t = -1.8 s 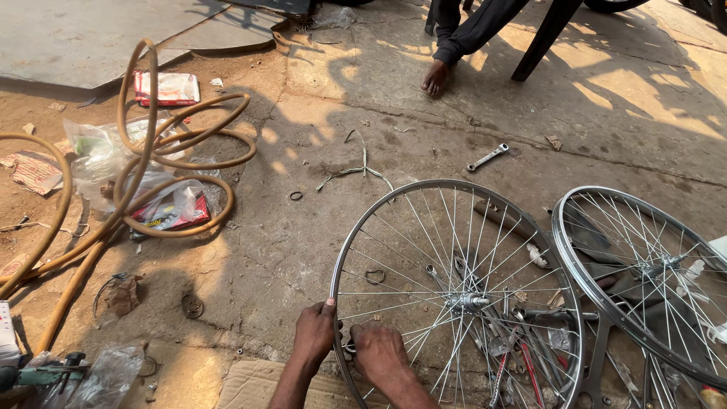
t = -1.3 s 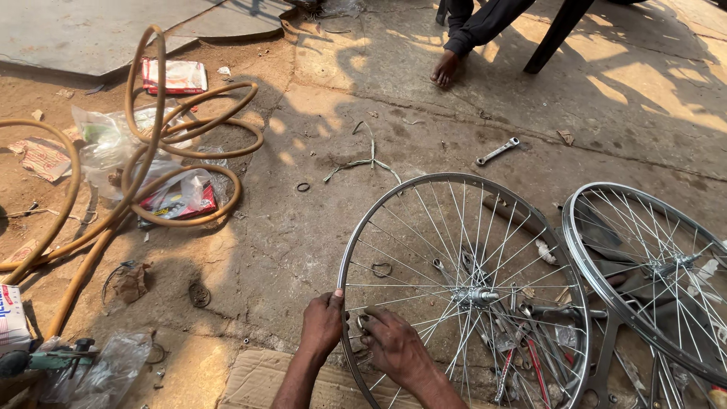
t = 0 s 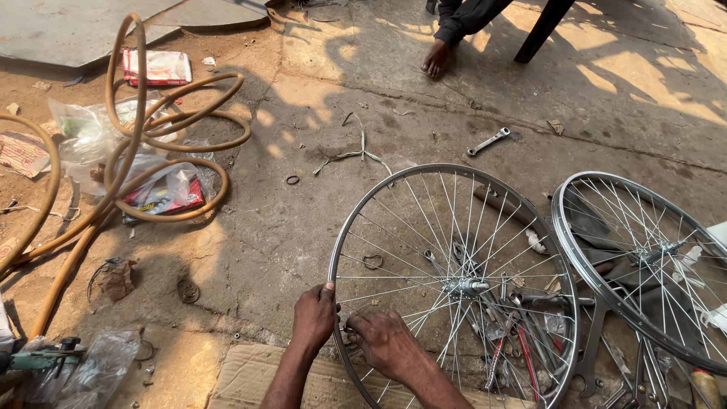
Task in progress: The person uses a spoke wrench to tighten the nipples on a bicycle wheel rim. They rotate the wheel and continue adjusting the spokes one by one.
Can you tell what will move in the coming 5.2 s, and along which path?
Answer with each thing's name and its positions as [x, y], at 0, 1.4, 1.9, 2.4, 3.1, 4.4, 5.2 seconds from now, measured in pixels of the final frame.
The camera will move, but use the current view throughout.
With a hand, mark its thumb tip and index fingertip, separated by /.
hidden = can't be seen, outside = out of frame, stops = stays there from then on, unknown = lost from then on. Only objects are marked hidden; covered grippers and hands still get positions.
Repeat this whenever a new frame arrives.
small round metal spoke wrench: [350, 331] [391, 313] [346, 320] [340, 320] [346, 325] [353, 300] [347, 317]
right hand: [355, 337]/[353, 322] [388, 329]/[391, 322] [349, 328]/[348, 322] [365, 321]/[358, 319] [361, 322]/[351, 304] [350, 307]/[353, 305] [350, 327]/[349, 306]

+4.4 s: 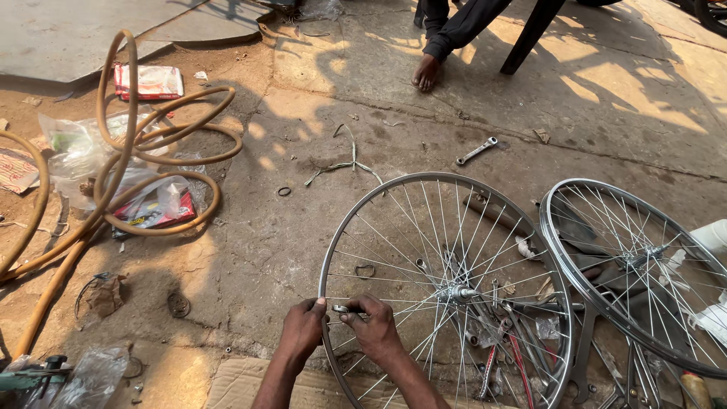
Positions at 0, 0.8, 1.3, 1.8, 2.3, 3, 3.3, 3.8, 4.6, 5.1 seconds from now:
small round metal spoke wrench: [346, 311] [340, 329] [341, 328] [341, 329] [361, 321] [340, 330] [338, 326] [336, 327] [339, 329] [336, 333]
right hand: [343, 318]/[346, 316] [344, 339]/[342, 318] [347, 346]/[345, 336] [352, 340]/[345, 333] [368, 332]/[363, 323] [347, 331]/[344, 319] [341, 340]/[348, 331] [348, 345]/[338, 328] [343, 342]/[337, 326] [337, 337]/[341, 332]

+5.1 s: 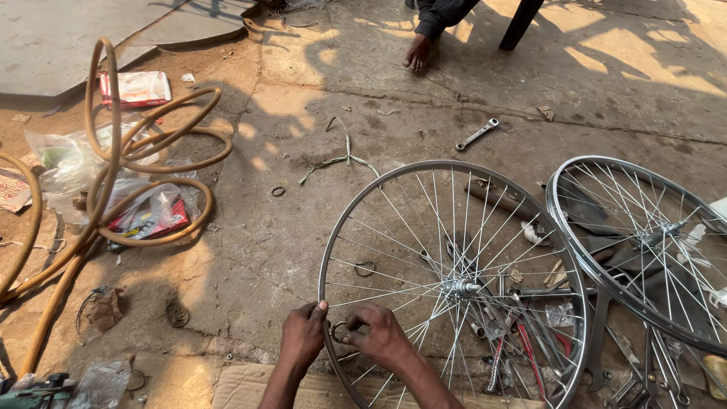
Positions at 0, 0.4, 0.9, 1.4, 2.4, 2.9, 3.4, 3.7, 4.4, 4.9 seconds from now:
small round metal spoke wrench: [341, 332] [338, 332] [337, 330] [335, 330] [349, 343] [349, 339] [348, 339] [352, 340] [382, 327] [371, 333]
left hand: [325, 303]/[326, 313] [322, 305]/[322, 311] [325, 300]/[321, 306] [325, 299]/[322, 307] [330, 297]/[331, 306] [334, 296]/[335, 308] [335, 295]/[336, 306] [337, 298]/[337, 311] [343, 296]/[342, 306] [344, 296]/[342, 309]
right hand: [343, 336]/[346, 330] [344, 350]/[334, 315] [356, 347]/[347, 336] [355, 340]/[350, 332] [361, 340]/[349, 322] [375, 332]/[364, 327] [369, 330]/[361, 330] [355, 357]/[356, 354] [379, 339]/[385, 333] [364, 339]/[375, 332]

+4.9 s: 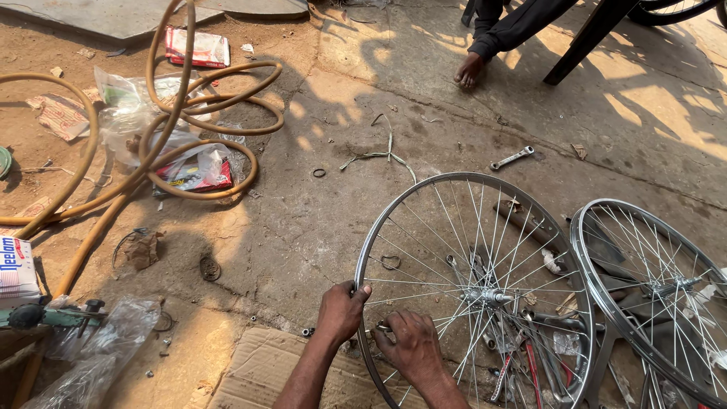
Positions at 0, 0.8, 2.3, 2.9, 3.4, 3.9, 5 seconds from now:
silver spoked bicycle wheel: [477, 295] [478, 295] [469, 305] [486, 315] [488, 313] stops
small round metal spoke wrench: [385, 328] [389, 325] [399, 317] [367, 317] [385, 318] [368, 309] [387, 313]
left hand: [368, 287]/[362, 300] [369, 287]/[363, 296] [343, 277]/[346, 285] [354, 285]/[356, 292] [353, 285]/[357, 296] [356, 283]/[361, 300] [369, 285]/[367, 292]
right hand: [377, 333]/[389, 328] [393, 330]/[394, 325] [401, 324]/[401, 314] [370, 332]/[369, 318] [385, 332]/[387, 320] [375, 312]/[378, 320] [381, 316]/[389, 311]

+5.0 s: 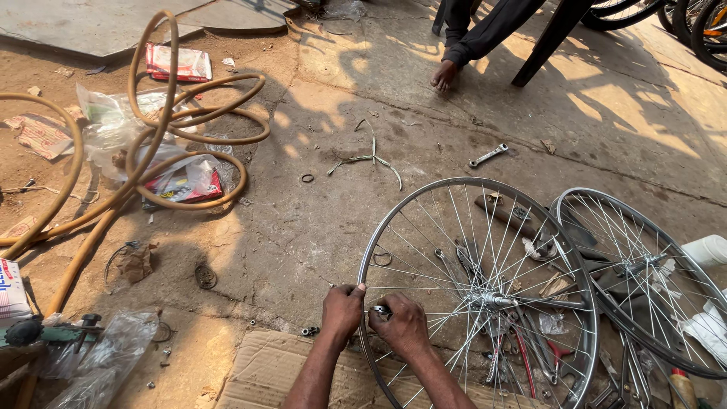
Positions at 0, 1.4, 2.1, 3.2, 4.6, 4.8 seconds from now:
silver spoked bicycle wheel: [479, 299] [476, 300] [478, 300] [463, 304] [467, 303] [474, 297]
small round metal spoke wrench: [381, 310] [365, 296] [364, 301] [340, 332] [362, 330] [394, 313]
left hand: [362, 285]/[360, 292] [351, 285]/[350, 301] [352, 286]/[352, 300] [329, 280]/[330, 289] [344, 293]/[341, 292] [353, 295]/[350, 288]
right hand: [376, 314]/[382, 309] [368, 299]/[369, 293] [371, 318]/[367, 301] [366, 337]/[357, 333] [364, 335]/[363, 325] [391, 320]/[392, 310]

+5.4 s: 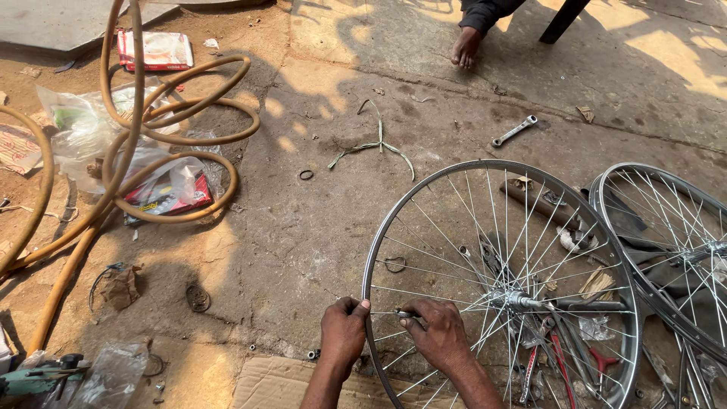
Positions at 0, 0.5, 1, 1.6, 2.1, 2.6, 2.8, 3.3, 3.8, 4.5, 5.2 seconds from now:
small round metal spoke wrench: [404, 315] [382, 314] [377, 313] [374, 314] [377, 315] [384, 308] [379, 317] [366, 324] stops
left hand: [367, 301]/[367, 314] [368, 301]/[370, 316] [366, 301]/[365, 319] [361, 303]/[361, 319] [362, 305]/[364, 319] [364, 302]/[366, 320] [366, 302]/[366, 320] [379, 344]/[374, 356] [371, 349]/[363, 362] stops
right hand: [401, 322]/[402, 310] [384, 322]/[384, 311] [381, 305]/[383, 300] [377, 307]/[381, 300] [373, 327]/[372, 300] [383, 312]/[385, 305] [383, 311]/[387, 305] [395, 344]/[395, 333] [388, 382]/[386, 366] [385, 385]/[378, 371] [397, 380]/[392, 368]

